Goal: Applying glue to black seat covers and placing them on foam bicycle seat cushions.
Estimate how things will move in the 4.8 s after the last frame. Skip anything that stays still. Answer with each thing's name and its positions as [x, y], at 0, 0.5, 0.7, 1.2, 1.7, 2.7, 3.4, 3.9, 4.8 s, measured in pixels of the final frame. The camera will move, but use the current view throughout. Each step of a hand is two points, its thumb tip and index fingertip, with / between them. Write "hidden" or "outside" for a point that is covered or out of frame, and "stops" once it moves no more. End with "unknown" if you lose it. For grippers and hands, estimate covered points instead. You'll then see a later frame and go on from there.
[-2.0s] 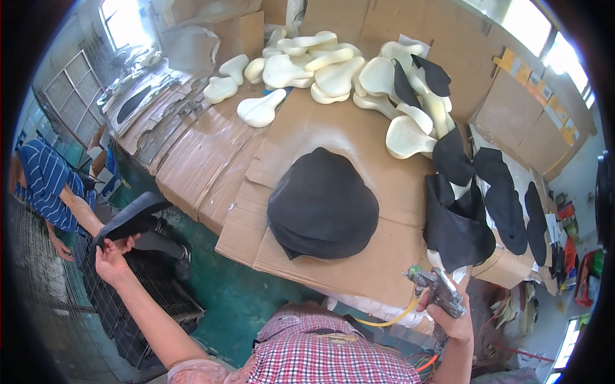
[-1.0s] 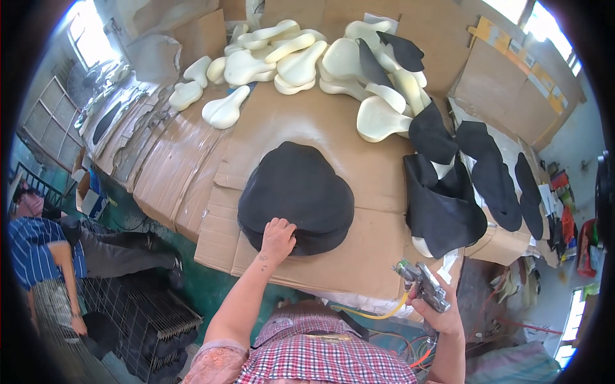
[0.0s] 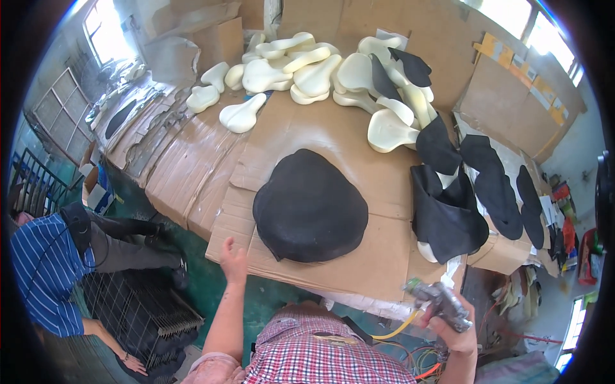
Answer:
metal glue spray gun: [443, 303] [427, 314] [446, 287] [447, 320] [463, 279] [471, 293] [452, 306] [433, 312] [447, 286]
black seat cover: [310, 204] [310, 204] [310, 204] [310, 204] [310, 204] [311, 204] [237, 137] [144, 228] [79, 298]
left hand: [241, 250]/[232, 239] [230, 253]/[225, 244] [233, 255]/[228, 246] [235, 247]/[231, 240] [263, 228]/[259, 220] [286, 225]/[279, 214] [175, 147]/[168, 139] [110, 219]/[107, 211] [256, 220]/[252, 212]
right hand: [431, 324]/[432, 292] [413, 338]/[414, 304] [429, 305]/[437, 273] [439, 337]/[439, 304] [455, 301]/[455, 267] [463, 309]/[466, 277] [445, 326]/[443, 295] [424, 336]/[424, 301] [431, 303]/[439, 270]

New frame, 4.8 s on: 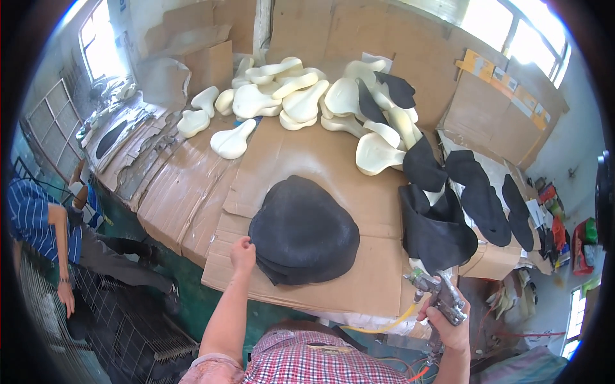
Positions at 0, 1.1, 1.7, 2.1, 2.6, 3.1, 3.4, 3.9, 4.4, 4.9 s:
metal glue spray gun: [442, 295] [455, 318] [443, 304] [456, 309] [428, 303] [444, 321] [451, 289] [455, 286] [450, 312] [445, 304]
black seat cover: [305, 227] [305, 225] [282, 169] [172, 215] [151, 250] [121, 200] [72, 220] [72, 220] hidden hidden
left hand: [250, 245]/[246, 237] [265, 244]/[255, 238] [238, 146]/[230, 136] [126, 211]/[124, 206] [112, 240]/[106, 234] [117, 239]/[120, 235] [223, 238]/[219, 231] [257, 249]/[254, 243] [258, 248]/[246, 243] [276, 245]/[270, 233]
right hand: [428, 312]/[433, 282] [448, 336]/[446, 305] [434, 325]/[436, 291] [445, 334]/[446, 301] [416, 324]/[418, 290] [435, 341]/[436, 310] [437, 315]/[441, 277] [444, 305]/[447, 272] [444, 333]/[442, 302] [435, 327]/[434, 297]

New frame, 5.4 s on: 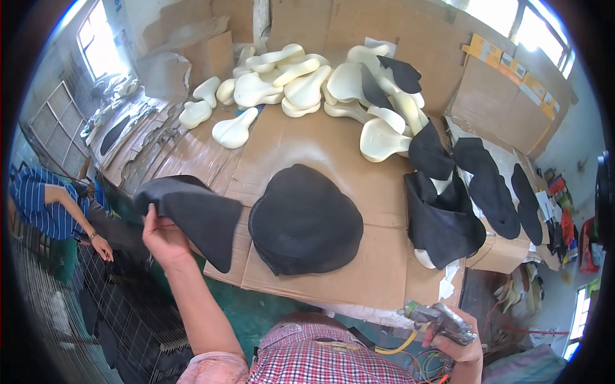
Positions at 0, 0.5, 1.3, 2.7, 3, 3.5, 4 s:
metal glue spray gun: [443, 322] [435, 323] [455, 308] [451, 311] [450, 307] [463, 316] [437, 313]
black seat cover: [197, 211] [157, 244] [105, 204] [105, 204] hidden hidden hidden
black seat cover: [306, 220] [306, 220] [306, 220] [310, 217] [300, 196] [168, 219] [145, 245]
left hand: [149, 208]/[153, 199] [116, 238]/[113, 230] [157, 226]/[153, 221] [271, 231]/[263, 223] [265, 172]/[258, 160] [132, 214]/[131, 211] [117, 239]/[114, 233]
right hand: [438, 341]/[436, 308] [428, 345]/[427, 310] [444, 329]/[448, 296] [437, 334]/[439, 303] [442, 327]/[443, 294] [449, 338]/[455, 303] [424, 335]/[429, 298]

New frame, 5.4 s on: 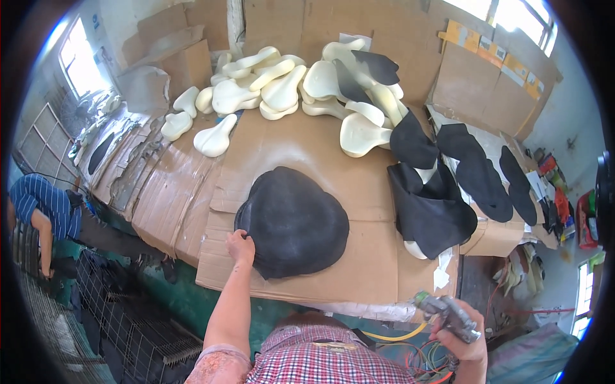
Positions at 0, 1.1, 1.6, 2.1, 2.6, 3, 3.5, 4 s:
metal glue spray gun: [452, 316] [445, 307] [452, 319] [429, 282] [440, 312] [433, 317] [450, 314] [442, 314]
black seat cover: [292, 222] [222, 190] [140, 255] [134, 257] [104, 214] [76, 265] hidden hidden
left hand: [248, 239]/[244, 236] [182, 177]/[176, 171] [109, 248]/[109, 244] [107, 257]/[104, 251] [119, 250]/[119, 248] [233, 240]/[230, 234] [249, 236]/[246, 233] [258, 237]/[249, 230]
right hand: [439, 337]/[443, 302] [437, 329]/[435, 294] [440, 339]/[445, 300] [413, 301]/[419, 267] [428, 332]/[434, 293] [423, 339]/[421, 304] [442, 331]/[444, 298] [435, 335]/[434, 303]

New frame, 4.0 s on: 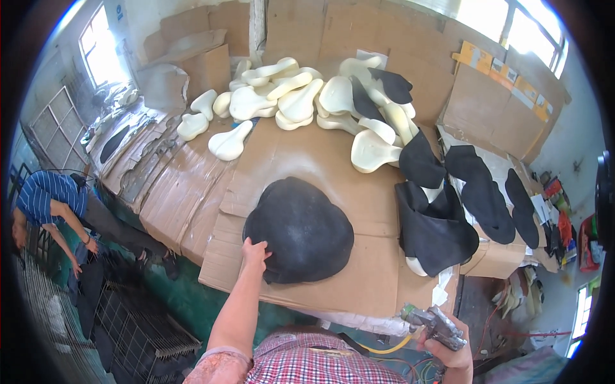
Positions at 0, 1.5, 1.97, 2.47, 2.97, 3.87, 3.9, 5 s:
metal glue spray gun: [437, 325] [435, 306] [442, 316] [429, 337] [455, 314] [435, 334] [438, 335] [440, 332]
black seat cover: [299, 229] [156, 243] [108, 223] [108, 223] hidden hidden hidden hidden
black seat cover: hidden [297, 230] [297, 230] [297, 230] [301, 230] [202, 214] [195, 214] [107, 226]
left hand: [265, 242]/[258, 235] [116, 240]/[114, 234] [194, 232]/[190, 226] [253, 246]/[248, 241] [257, 240]/[247, 237] [167, 196]/[169, 189] [155, 199]/[158, 193] [132, 240]/[129, 240]
right hand: [429, 345]/[430, 315] [422, 324]/[432, 293] [424, 343]/[434, 304] [419, 358]/[424, 321] [438, 339]/[445, 306] [428, 352]/[429, 318] [427, 356]/[427, 322] [425, 348]/[437, 317]

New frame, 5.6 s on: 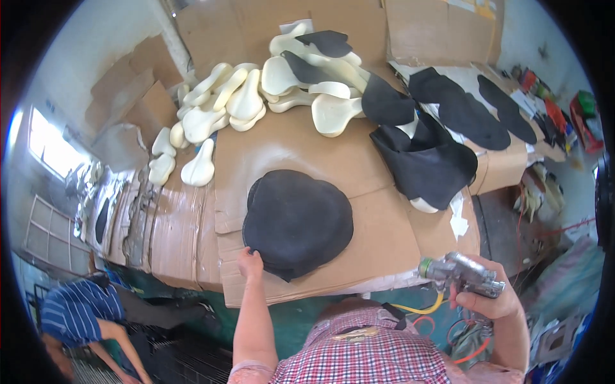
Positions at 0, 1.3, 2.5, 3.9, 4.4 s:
metal glue spray gun: [464, 273] [469, 272] [434, 280] [469, 263] [469, 287]
black seat cover: [298, 223] [298, 222] [158, 295] hidden hidden
left hand: [256, 253]/[250, 248] [267, 249]/[256, 239] [132, 303]/[124, 293] [261, 257]/[256, 255] [261, 252]/[253, 251]
right hand: [461, 299]/[455, 258] [467, 303]/[459, 260] [430, 311]/[419, 267] [462, 288]/[456, 250] [465, 316]/[457, 279]

